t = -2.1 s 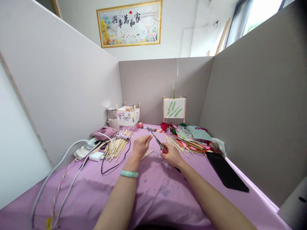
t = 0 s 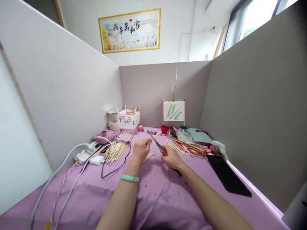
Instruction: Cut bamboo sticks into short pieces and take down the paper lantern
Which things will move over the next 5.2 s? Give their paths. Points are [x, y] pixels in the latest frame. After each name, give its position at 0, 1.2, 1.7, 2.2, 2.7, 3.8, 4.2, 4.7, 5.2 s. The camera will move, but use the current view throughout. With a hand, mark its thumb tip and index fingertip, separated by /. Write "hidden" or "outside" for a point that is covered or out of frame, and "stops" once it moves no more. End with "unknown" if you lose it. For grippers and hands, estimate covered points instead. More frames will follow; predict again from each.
red-handled pruning shears: [161, 148] [164, 148] [170, 143] [168, 149] [166, 146] [160, 148] stops
right hand: [163, 157]/[162, 154] [166, 159]/[161, 153] [169, 146]/[161, 145] [169, 145]/[165, 149] [161, 152]/[161, 140] [164, 156]/[158, 146] [163, 155]/[159, 143] [165, 156]/[159, 144] [166, 156]/[159, 145]

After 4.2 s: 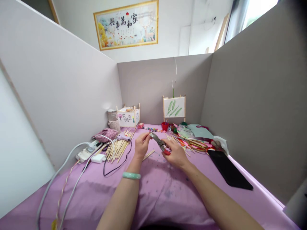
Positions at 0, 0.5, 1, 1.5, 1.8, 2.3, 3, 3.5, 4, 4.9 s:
red-handled pruning shears: [161, 145] [161, 144] [162, 145] [161, 145] [161, 145] [162, 145] [168, 141] stops
bamboo stick: [149, 135] [149, 135] [149, 134] [148, 135] [148, 135] [150, 134] [142, 148] [151, 144] [142, 150] hidden
left hand: [151, 135]/[152, 135] [150, 136]/[152, 137] [150, 136]/[152, 138] [150, 136]/[151, 135] [150, 136]/[151, 135] [150, 135]/[151, 135] [150, 151]/[151, 150] [150, 149]/[150, 150] [131, 130]/[133, 131] [141, 150]/[141, 147]
right hand: [164, 152]/[160, 140] [166, 152]/[160, 141] [167, 153]/[160, 142] [166, 152]/[161, 140] [166, 152]/[161, 141] [167, 151]/[162, 144] [170, 149]/[168, 138] stops

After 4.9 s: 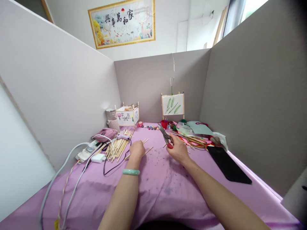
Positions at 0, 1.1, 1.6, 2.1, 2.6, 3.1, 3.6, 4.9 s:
red-handled pruning shears: [166, 138] [162, 151] [163, 156] [163, 156] [163, 156] [163, 156] [163, 156] [165, 130]
short bamboo stick: [148, 151] [144, 130] [146, 130] [145, 134] [138, 136] [139, 136] [141, 147] [145, 136]
long bamboo stick: hidden hidden [191, 138] [171, 136] [148, 134] [148, 136] [144, 138] [150, 141]
left hand: [141, 148]/[141, 146] [138, 133]/[139, 135] [145, 131]/[147, 133] [150, 134]/[151, 136] [148, 133]/[149, 133] [148, 133]/[148, 134] [142, 133]/[141, 135] [154, 136]/[156, 137]
right hand: [169, 147]/[167, 136] [158, 159]/[165, 149] [192, 145]/[190, 143] unknown

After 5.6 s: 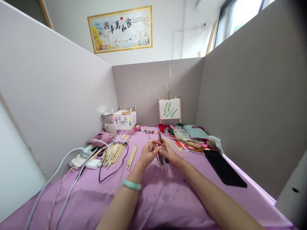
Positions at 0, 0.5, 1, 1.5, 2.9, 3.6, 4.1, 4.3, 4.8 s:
red-handled pruning shears: [161, 144] [173, 137] [174, 135] [163, 145] stops
short bamboo stick: [151, 146] [147, 141] [144, 140] [149, 144] stops
long bamboo stick: [153, 147] [151, 147] [148, 134] [149, 136] [151, 138] stops
left hand: [162, 147]/[160, 145] [153, 139]/[152, 135] [148, 138]/[149, 133] [144, 141]/[147, 135] [145, 143]/[149, 138] stops
right hand: [158, 149]/[160, 138] [171, 146]/[167, 139] [173, 140]/[169, 134] [161, 154]/[159, 141] [164, 155]/[160, 149] [166, 156]/[161, 151] stops

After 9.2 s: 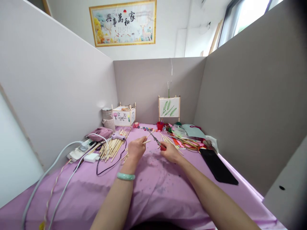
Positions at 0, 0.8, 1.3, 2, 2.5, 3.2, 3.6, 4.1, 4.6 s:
red-handled pruning shears: [159, 144] [157, 142] [160, 141] [161, 143] [160, 144] [160, 143] [160, 143] [165, 139] [164, 144]
short bamboo stick: [146, 142] [143, 141] [142, 140] [145, 142] [144, 142] [143, 141] [142, 143] [137, 138] [137, 139]
left hand: [145, 140]/[146, 139] [144, 137]/[144, 135] [142, 136]/[142, 135] [144, 138]/[145, 136] [144, 138]/[145, 136] [144, 137]/[144, 135] stops
right hand: [163, 153]/[160, 150] [160, 153]/[158, 149] [160, 150]/[162, 149] [161, 151]/[160, 150] [160, 153]/[159, 150] [160, 154]/[157, 149] [163, 154]/[155, 149] [165, 140]/[160, 143] [164, 140]/[158, 147]

